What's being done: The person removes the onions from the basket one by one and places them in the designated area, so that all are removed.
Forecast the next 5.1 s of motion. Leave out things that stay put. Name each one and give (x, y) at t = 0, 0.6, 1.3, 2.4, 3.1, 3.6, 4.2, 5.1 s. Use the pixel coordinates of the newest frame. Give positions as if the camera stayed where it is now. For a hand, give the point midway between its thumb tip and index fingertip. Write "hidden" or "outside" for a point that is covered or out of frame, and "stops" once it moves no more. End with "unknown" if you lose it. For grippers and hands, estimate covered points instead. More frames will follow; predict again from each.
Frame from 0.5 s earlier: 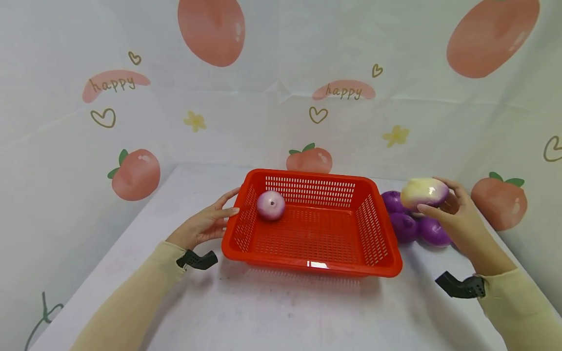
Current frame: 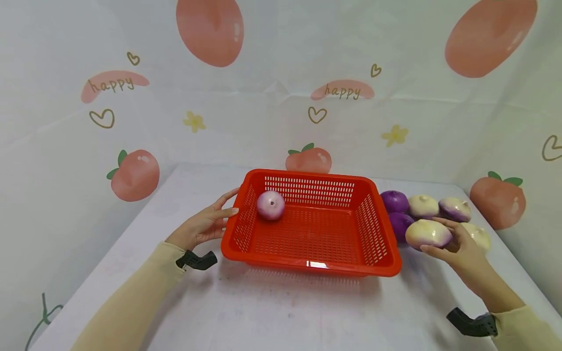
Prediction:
cream and purple onion: (428, 235) (412, 257) stops
right hand: (428, 231) (410, 257) (411, 259) (410, 258) (415, 210) (316, 173) (262, 196) (260, 209)

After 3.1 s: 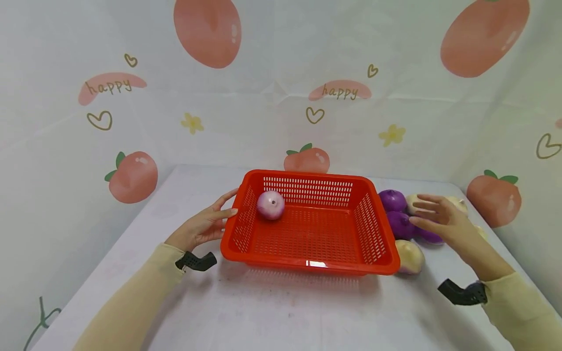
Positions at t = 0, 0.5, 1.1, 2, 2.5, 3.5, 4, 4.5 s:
pink and purple onion: (270, 205) (270, 205) (270, 205) (265, 207) (283, 178) (409, 184) (450, 221) (457, 250)
right hand: (413, 208) (314, 173) (261, 196) (259, 209) (278, 180) (415, 177) (461, 213) (460, 248)

